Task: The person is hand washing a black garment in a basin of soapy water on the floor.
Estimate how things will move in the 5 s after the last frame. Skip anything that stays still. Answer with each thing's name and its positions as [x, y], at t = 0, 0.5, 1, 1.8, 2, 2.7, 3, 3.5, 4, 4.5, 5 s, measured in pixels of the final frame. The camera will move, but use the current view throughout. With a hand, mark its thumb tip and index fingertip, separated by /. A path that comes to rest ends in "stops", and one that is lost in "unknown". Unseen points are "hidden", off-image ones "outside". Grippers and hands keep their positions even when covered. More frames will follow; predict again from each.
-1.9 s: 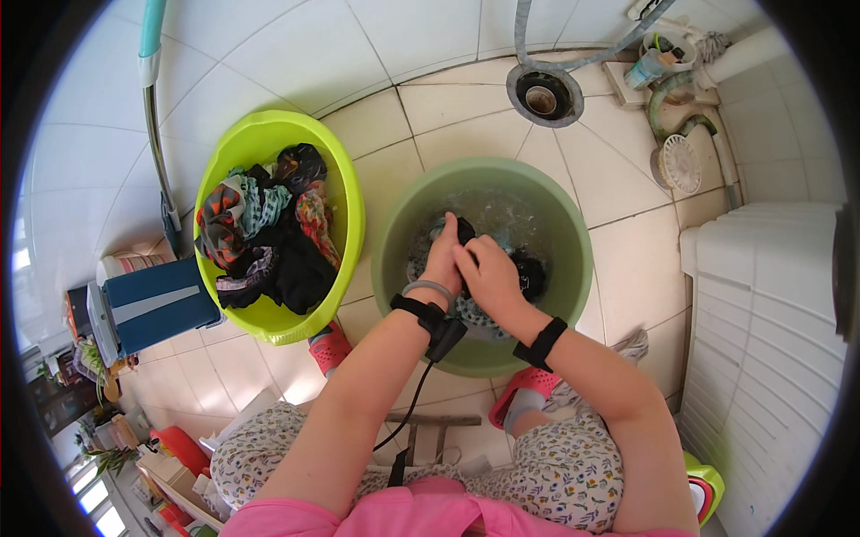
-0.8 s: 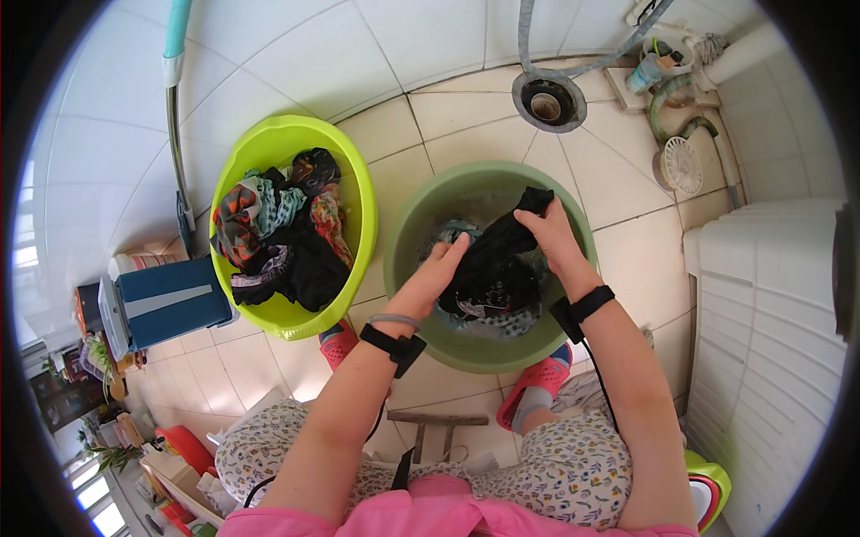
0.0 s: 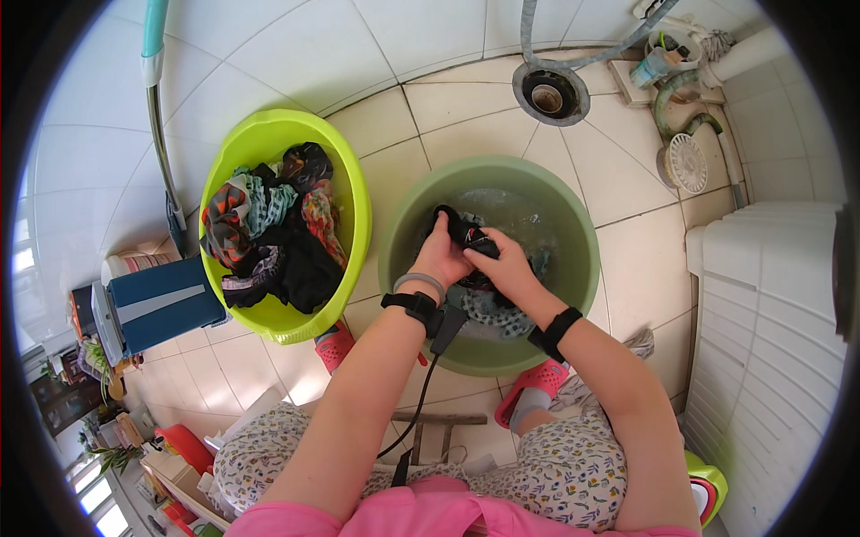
black garment with print: [469, 239] [473, 242] [493, 226] [500, 254] [482, 242] [462, 245] [494, 227] [485, 234] [505, 258] [504, 255] [474, 257]
left hand: [443, 208]/[475, 220] [451, 218]/[471, 230] [478, 205]/[482, 215] [490, 228]/[502, 232] [465, 210]/[488, 221] [429, 214]/[440, 213] [464, 197]/[465, 205] [487, 231]/[489, 239] [482, 232]/[493, 232] [485, 223]/[496, 225] [426, 228]/[426, 230]
right hand: [468, 253]/[472, 235] [451, 245]/[461, 238] [514, 222]/[528, 202] [504, 223]/[511, 229] [469, 247]/[480, 240] [482, 227]/[484, 236] [513, 228]/[526, 205] [494, 268]/[504, 219] [510, 222]/[513, 225] [513, 212]/[513, 223] [519, 215]/[524, 225]

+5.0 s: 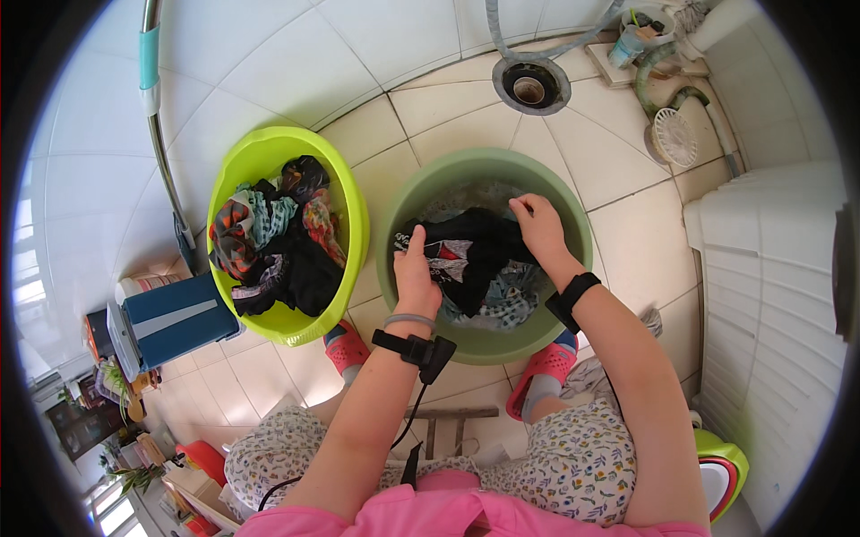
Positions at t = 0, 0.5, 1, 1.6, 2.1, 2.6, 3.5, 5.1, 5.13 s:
black garment with print: [468, 250] [447, 248] [468, 228] [459, 223] [450, 222] [470, 228] [484, 246] [482, 261] [486, 261]
left hand: [418, 225]/[419, 228] [412, 232]/[423, 228] [439, 207]/[434, 205] [450, 204]/[471, 209] [456, 212]/[476, 215] [470, 221]/[485, 219] [469, 236]/[480, 229] [463, 224]/[462, 221] [467, 227]/[467, 223]
right hand: [509, 205]/[515, 215] [484, 251]/[487, 231] [492, 245]/[492, 210] [474, 245]/[476, 221] [459, 229]/[472, 225] [491, 209]/[487, 204] [488, 224]/[493, 230] [472, 254]/[481, 252] [479, 246]/[487, 246]

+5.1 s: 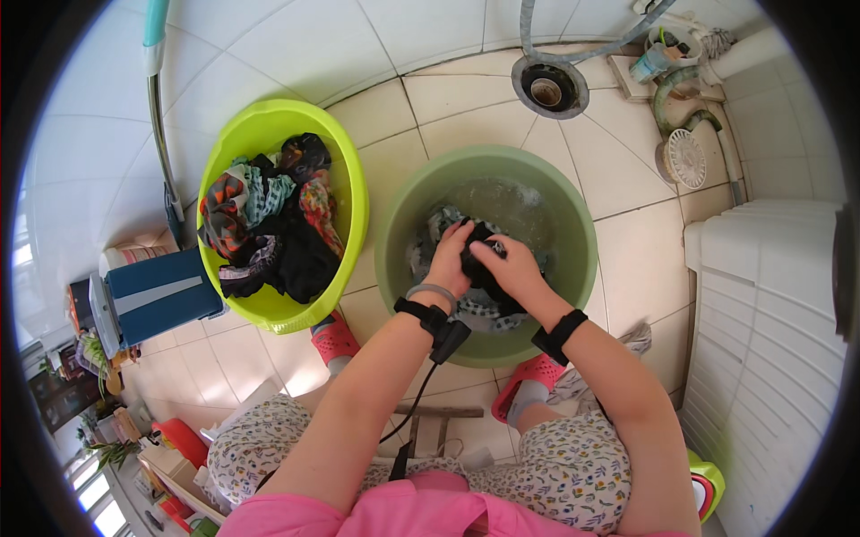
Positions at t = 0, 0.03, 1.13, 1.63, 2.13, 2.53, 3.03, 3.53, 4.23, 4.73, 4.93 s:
black garment with print: [482, 262] [486, 262] [484, 216] [488, 260] [490, 218] [487, 224] [489, 217] [491, 215] [503, 229] [535, 271] [531, 249]
left hand: [467, 222]/[465, 218] [471, 225]/[470, 221] [481, 212]/[470, 195] [469, 210]/[480, 216] [466, 226]/[464, 202] [476, 219]/[477, 205] [454, 224]/[452, 213] [491, 246]/[484, 215] [472, 236]/[489, 247] [488, 228]/[517, 235] [499, 234]/[522, 237]
right hand: [475, 255]/[483, 252] [483, 246]/[489, 247] [492, 235]/[500, 211] [478, 223]/[487, 220] [495, 252]/[509, 219] [501, 243]/[517, 201] [503, 214]/[509, 192] [508, 244]/[510, 209] [534, 258]/[532, 224] [576, 298]/[550, 254] [565, 221]/[555, 203]

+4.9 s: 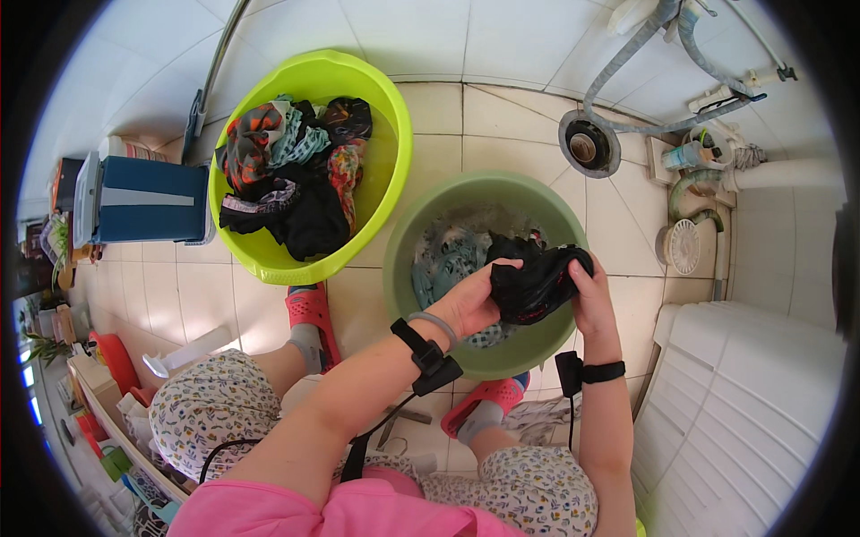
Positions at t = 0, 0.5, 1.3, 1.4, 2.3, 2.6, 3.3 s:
black garment with print: [535, 279] [521, 291] [525, 264] [527, 266] [510, 294] [507, 328] [485, 338]
left hand: [513, 256]/[530, 265] [513, 268]/[526, 280] [521, 264]/[527, 244] [523, 268]/[531, 250] [510, 308]/[526, 285] [498, 358]/[520, 361] [478, 373]/[486, 372]
right hand: [574, 264]/[566, 245] [547, 268]/[537, 253] [558, 237]/[535, 241] [558, 237]/[535, 241] [534, 254]/[512, 260] [500, 278]/[477, 284] [470, 303]/[461, 313]

